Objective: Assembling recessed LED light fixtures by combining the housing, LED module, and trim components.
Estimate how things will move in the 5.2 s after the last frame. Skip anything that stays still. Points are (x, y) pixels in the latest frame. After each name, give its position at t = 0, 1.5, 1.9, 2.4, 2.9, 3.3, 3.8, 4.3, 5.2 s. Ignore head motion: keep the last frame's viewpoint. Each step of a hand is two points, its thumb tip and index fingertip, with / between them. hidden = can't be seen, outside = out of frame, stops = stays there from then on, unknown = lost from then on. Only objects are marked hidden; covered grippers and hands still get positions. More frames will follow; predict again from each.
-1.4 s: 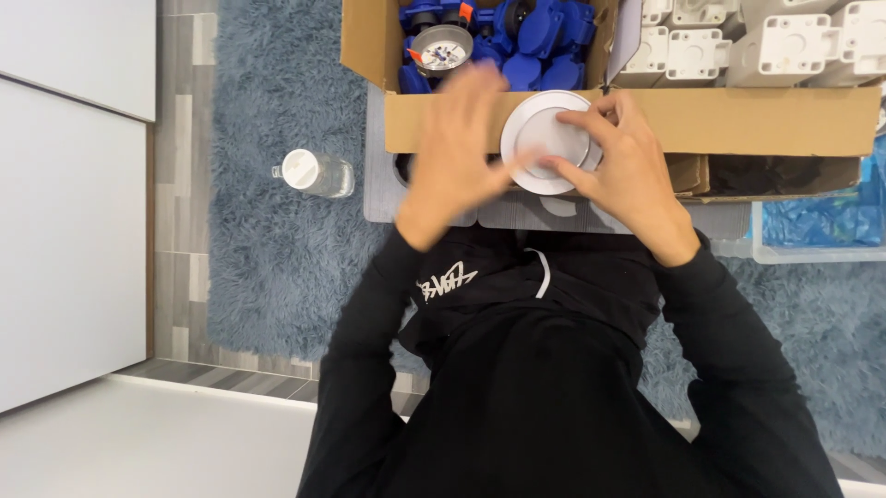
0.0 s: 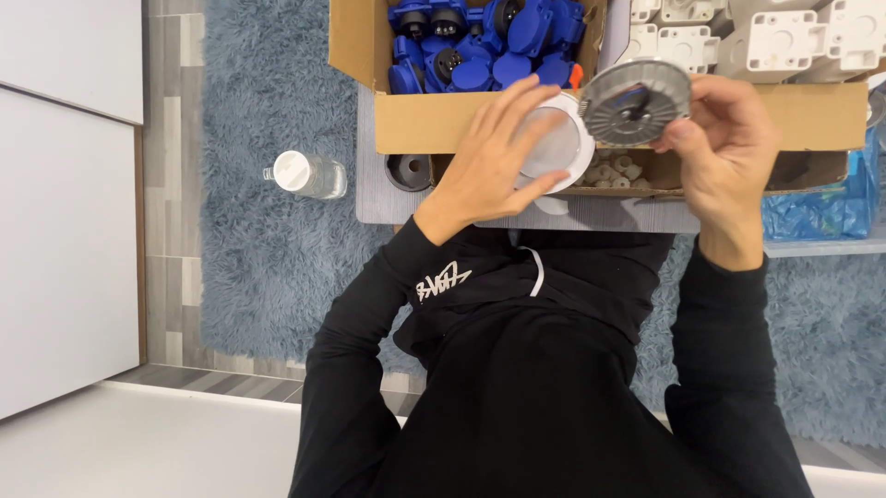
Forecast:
white round light trim with diffuser: (551, 141) (547, 143) (544, 142) (545, 144) (546, 143) (552, 141) (559, 140) (604, 193) (608, 209)
grey finned LED housing with orange clips: (634, 102) (548, 141) (546, 142) (545, 143) (544, 142) (549, 144) (554, 147) (575, 191) (587, 209)
left hand: (564, 169)/(558, 112) (536, 158)/(533, 112) (533, 159)/(530, 119) (533, 161)/(527, 120) (543, 166)/(521, 123) (550, 178)/(572, 111) (544, 176)/(571, 123) (578, 241)/(584, 153) (595, 261)/(602, 161)
right hand: (674, 122)/(681, 90) (581, 136)/(573, 111) (576, 139)/(569, 115) (574, 142)/(568, 117) (571, 143)/(566, 120) (572, 139)/(569, 110) (574, 139)/(598, 104) (587, 270)/(630, 119) (585, 288)/(613, 125)

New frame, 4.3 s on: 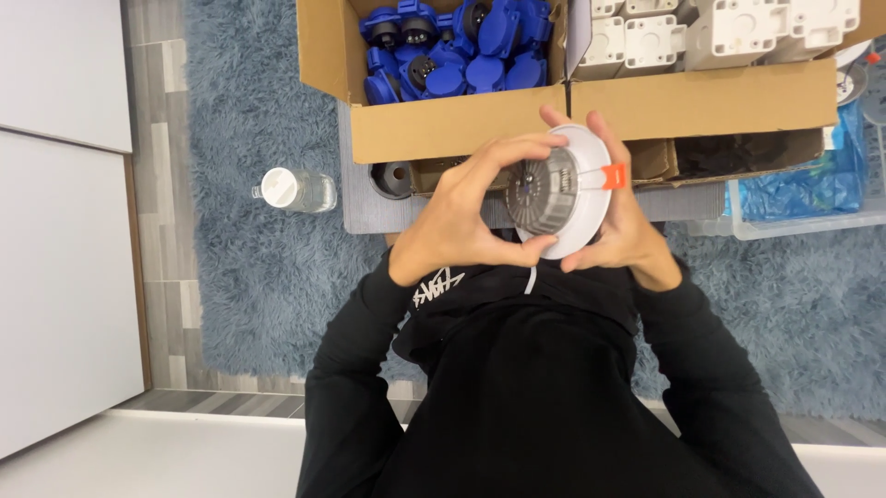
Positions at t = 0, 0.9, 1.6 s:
white round light trim with diffuser: (574, 191) (580, 206) (595, 229)
grey finned LED housing with orange clips: (543, 191) (555, 209) (581, 232)
left hand: (553, 240)/(549, 153) (571, 259)/(569, 159) (588, 270)/(578, 189)
right hand: (565, 268)/(592, 116) (566, 286)/(580, 122) (599, 287)/(587, 154)

